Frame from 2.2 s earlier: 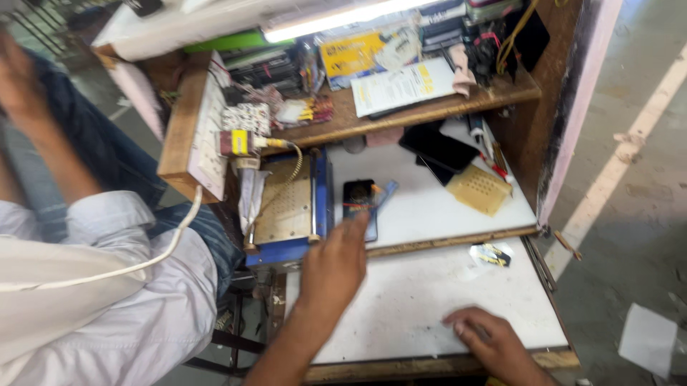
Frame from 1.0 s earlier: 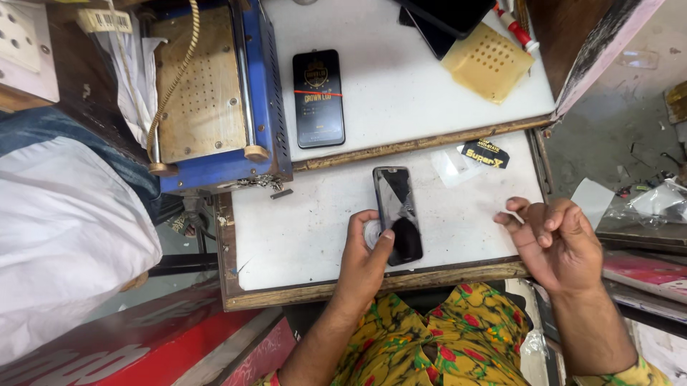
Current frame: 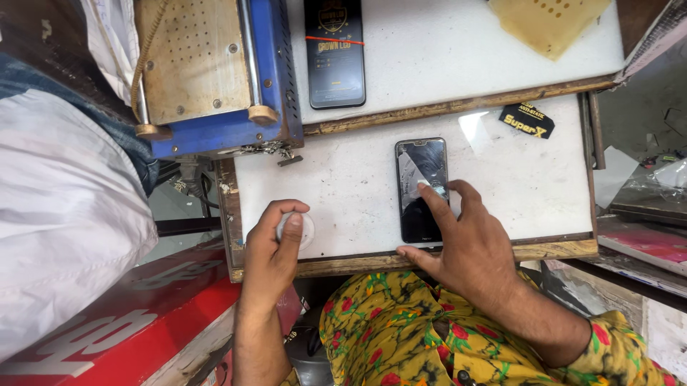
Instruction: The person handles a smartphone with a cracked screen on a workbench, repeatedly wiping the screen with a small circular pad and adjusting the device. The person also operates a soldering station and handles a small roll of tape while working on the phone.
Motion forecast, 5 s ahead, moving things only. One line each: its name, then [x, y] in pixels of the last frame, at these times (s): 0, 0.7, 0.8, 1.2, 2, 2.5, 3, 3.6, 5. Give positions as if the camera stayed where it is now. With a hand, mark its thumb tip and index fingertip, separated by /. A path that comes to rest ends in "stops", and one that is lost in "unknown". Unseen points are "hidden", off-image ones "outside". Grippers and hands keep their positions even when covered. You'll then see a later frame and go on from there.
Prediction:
small round white and green wire spool: [295, 229] [218, 246] [212, 246] [206, 253] [215, 245] [242, 223] [243, 216] [265, 217] [318, 212]
left hand: [300, 215]/[307, 212] [210, 241]/[199, 234] [203, 239]/[191, 237] [211, 260]/[200, 238] [215, 251]/[194, 231] [244, 227]/[221, 209] [250, 219]/[218, 203] [269, 219]/[252, 196] [318, 211]/[309, 200]
right hand: [407, 251]/[428, 181] [428, 247]/[443, 181] [431, 248]/[447, 183] [434, 250]/[444, 187] [500, 205]/[503, 184] [649, 189]/[619, 203] outside/[674, 212] [548, 215]/[569, 223] [522, 186]/[514, 200]

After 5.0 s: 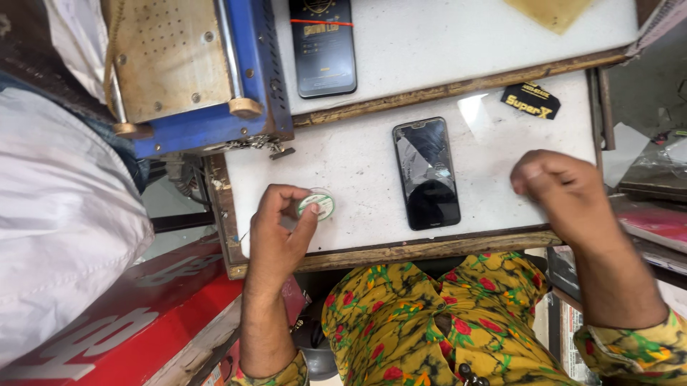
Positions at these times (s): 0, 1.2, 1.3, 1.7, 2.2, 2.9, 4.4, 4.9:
small round white and green wire spool: [316, 206] [338, 203] [340, 198] [343, 196] [343, 196] [343, 196] [366, 187] [368, 192]
left hand: [314, 205]/[305, 194] [342, 204]/[337, 184] [342, 200]/[336, 176] [438, 239]/[459, 171] [446, 233]/[462, 164] [447, 231]/[463, 157] [383, 209]/[386, 179] [377, 204]/[382, 178]
right hand: [527, 173]/[519, 187] [455, 228]/[466, 180] [455, 229]/[466, 180] [461, 217]/[470, 183] [476, 192]/[509, 197] [508, 217]/[541, 229] unknown

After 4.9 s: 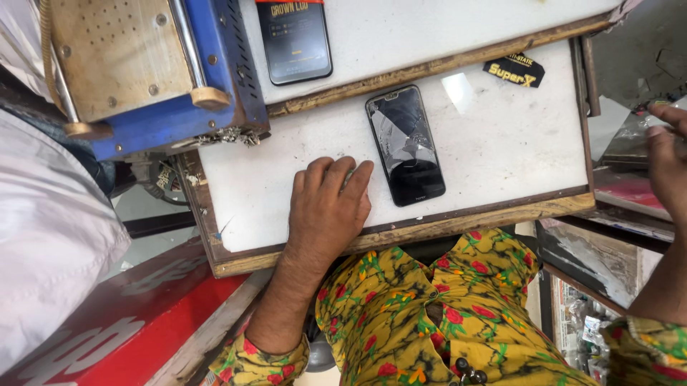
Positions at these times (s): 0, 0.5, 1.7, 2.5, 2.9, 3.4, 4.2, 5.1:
black smartphone with cracked screen: [406, 146] [406, 146] [397, 156] [397, 155] [396, 170] [392, 169] [397, 168] [392, 161]
small round white and green wire spool: [355, 181] [357, 186] [376, 231] hidden hidden [401, 280] [355, 281] hidden
left hand: [364, 193]/[368, 165] [375, 205]/[382, 176] [393, 247]/[393, 212] [410, 264]/[405, 231] [396, 271]/[383, 228] [413, 275]/[410, 233] [371, 270]/[373, 245] [346, 182]/[326, 125]

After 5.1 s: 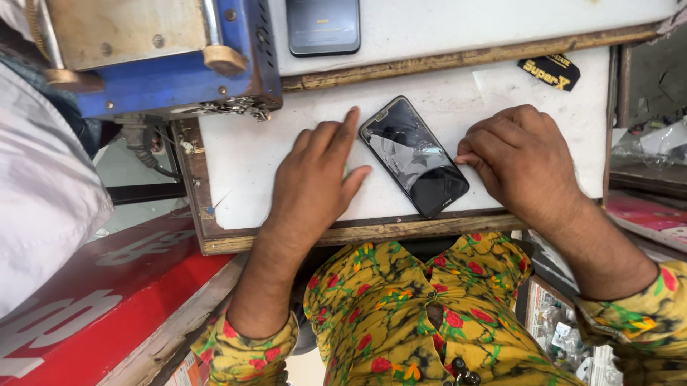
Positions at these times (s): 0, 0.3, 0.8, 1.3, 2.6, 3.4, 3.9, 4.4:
black smartphone with cracked screen: [414, 157] [415, 156] [418, 159] [419, 158] [434, 173] [434, 173] [439, 172] [440, 175]
left hand: [364, 173]/[352, 112] [374, 175]/[365, 113] [374, 176]/[368, 118] [358, 159]/[358, 126] [474, 162]/[473, 158] [414, 148]/[423, 132] [459, 158]/[457, 150] [467, 164]/[470, 155]
right hand: [460, 160]/[467, 148] [450, 149]/[455, 140] [438, 127]/[445, 118] [434, 220]/[462, 155] [472, 193]/[514, 125] [472, 187]/[498, 129] [474, 183]/[498, 126] [475, 183]/[505, 123]

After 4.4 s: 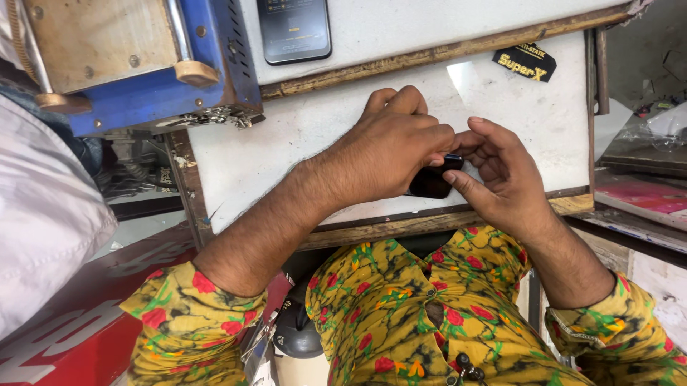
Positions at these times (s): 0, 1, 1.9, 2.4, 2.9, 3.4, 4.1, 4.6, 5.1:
black smartphone with cracked screen: [416, 175] [405, 170] [404, 170] [401, 169] [397, 169] [393, 167] [391, 164] stops
small round white and green wire spool: [298, 180] [298, 180] [298, 180] [298, 180] [298, 180] [298, 180] [298, 180] [293, 184] [352, 277]
left hand: [437, 163]/[440, 154] [394, 160]/[393, 134] [382, 165]/[398, 162] [384, 173]/[403, 168] [362, 181]/[381, 175] [342, 179]/[364, 173] [290, 300]/[279, 297] [307, 195]/[272, 168] [346, 290]/[350, 264]
right hand: [452, 180]/[472, 121] [440, 180]/[446, 130] [419, 203]/[431, 143] [419, 203]/[428, 142] [416, 203]/[425, 145] [417, 203]/[423, 147] [417, 207]/[412, 153] [433, 204]/[432, 158] [386, 290]/[378, 282]

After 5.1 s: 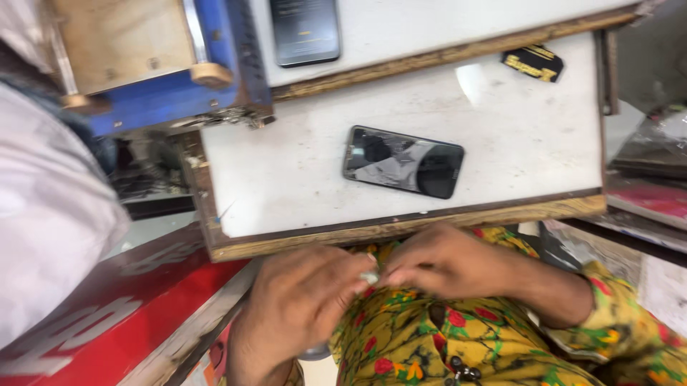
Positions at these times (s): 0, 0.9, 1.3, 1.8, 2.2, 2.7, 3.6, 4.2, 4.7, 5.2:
small round white and green wire spool: [368, 274] [337, 228] [310, 212] [301, 211] [309, 204] [346, 207] hidden hidden hidden hidden
left hand: [362, 287]/[366, 262] [326, 231]/[339, 211] [321, 221]/[307, 200] [310, 214]/[304, 192] [322, 202]/[320, 183] [363, 212]/[349, 188] [379, 189]/[355, 168] [378, 187]/[356, 174] [378, 187]/[357, 177] [378, 190]/[359, 179]
right hand: [400, 289]/[392, 281] [635, 100]/[613, 155] [613, 96]/[603, 141] [462, 186]/[479, 178] [429, 134]/[464, 133] [483, 143]/[507, 145] [469, 183]/[462, 142] [468, 182]/[475, 146] [467, 181]/[474, 145] [465, 181]/[481, 149]

